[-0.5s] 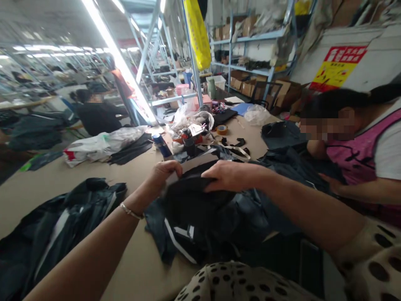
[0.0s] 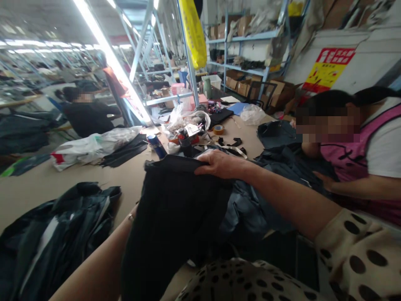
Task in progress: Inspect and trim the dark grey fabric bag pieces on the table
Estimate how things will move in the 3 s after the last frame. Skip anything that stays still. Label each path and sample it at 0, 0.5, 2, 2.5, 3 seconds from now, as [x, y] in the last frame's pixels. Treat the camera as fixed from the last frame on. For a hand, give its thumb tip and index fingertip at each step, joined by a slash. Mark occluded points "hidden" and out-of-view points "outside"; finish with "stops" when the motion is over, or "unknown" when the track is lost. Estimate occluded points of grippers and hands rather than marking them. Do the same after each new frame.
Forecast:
dark grey fabric bag piece: [175, 219] [238, 179] [283, 192] stops
dark grey fabric bag piece: hidden hidden [205, 201] [152, 244] [172, 201]
right hand: [194, 175]/[199, 174] [281, 159]/[277, 164] [182, 239]/[182, 240] [187, 200]/[184, 199] [187, 185]/[192, 192]

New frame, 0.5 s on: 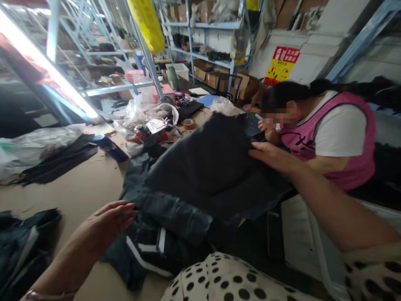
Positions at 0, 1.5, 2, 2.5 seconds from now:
dark grey fabric bag piece: [210, 176] [252, 183] stops
dark grey fabric bag piece: hidden [172, 207] [93, 285] [119, 221]
left hand: [127, 205]/[127, 203] [131, 233]/[155, 225] [84, 263]/[90, 250] [67, 241]/[71, 237]
right hand: [247, 152]/[245, 156] [149, 255]/[149, 256] [152, 209]/[151, 208] [148, 193]/[158, 198]

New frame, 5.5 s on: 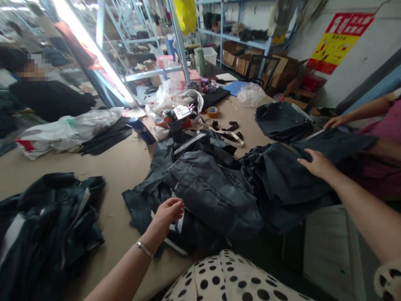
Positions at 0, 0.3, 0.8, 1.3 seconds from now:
dark grey fabric bag piece: [294, 174] [298, 175] [291, 192] [291, 192]
dark grey fabric bag piece: [213, 192] [213, 192] [213, 192] [208, 204]
left hand: [184, 201]/[182, 202] [191, 208]/[191, 206] [192, 210]/[187, 209] [184, 204]/[182, 204]
right hand: [292, 159]/[299, 150] [274, 186]/[273, 177] [261, 182]/[258, 173] [213, 191]/[214, 199]

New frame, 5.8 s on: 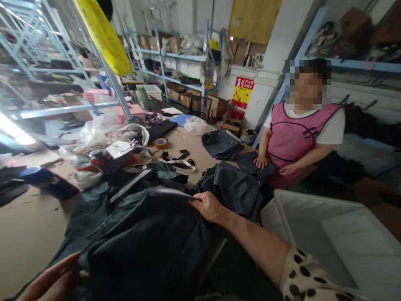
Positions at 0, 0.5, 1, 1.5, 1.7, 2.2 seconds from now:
dark grey fabric bag piece: [150, 242] [199, 228] [235, 195] [225, 203] stops
dark grey fabric bag piece: hidden [138, 226] [138, 226] [163, 226] [152, 235] [154, 242]
right hand: [187, 200]/[193, 209] [211, 201]/[214, 205] [233, 169]/[233, 163] [163, 238]/[167, 240] [165, 227]/[167, 230] [159, 246]/[156, 228]

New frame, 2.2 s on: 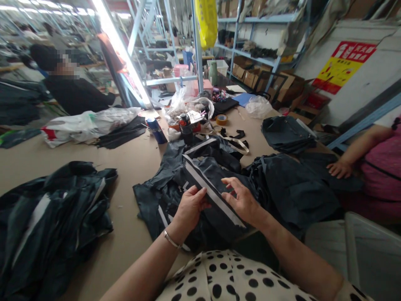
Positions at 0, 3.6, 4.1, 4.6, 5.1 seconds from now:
dark grey fabric bag piece: [216, 191] [296, 190] [290, 189] stops
left hand: [209, 189]/[208, 188] [196, 197]/[196, 199] [195, 190]/[194, 193] [208, 193]/[209, 193] [209, 195]/[208, 197]
right hand: [222, 195]/[220, 182] [310, 161]/[312, 155] [211, 203]/[210, 201] [222, 188]/[220, 187] [223, 189]/[227, 191]

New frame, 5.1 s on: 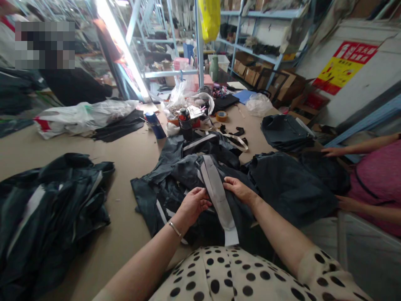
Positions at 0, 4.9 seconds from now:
dark grey fabric bag piece: [216, 192] [300, 185]
right hand: [222, 184]/[226, 187] [215, 184]/[213, 184]

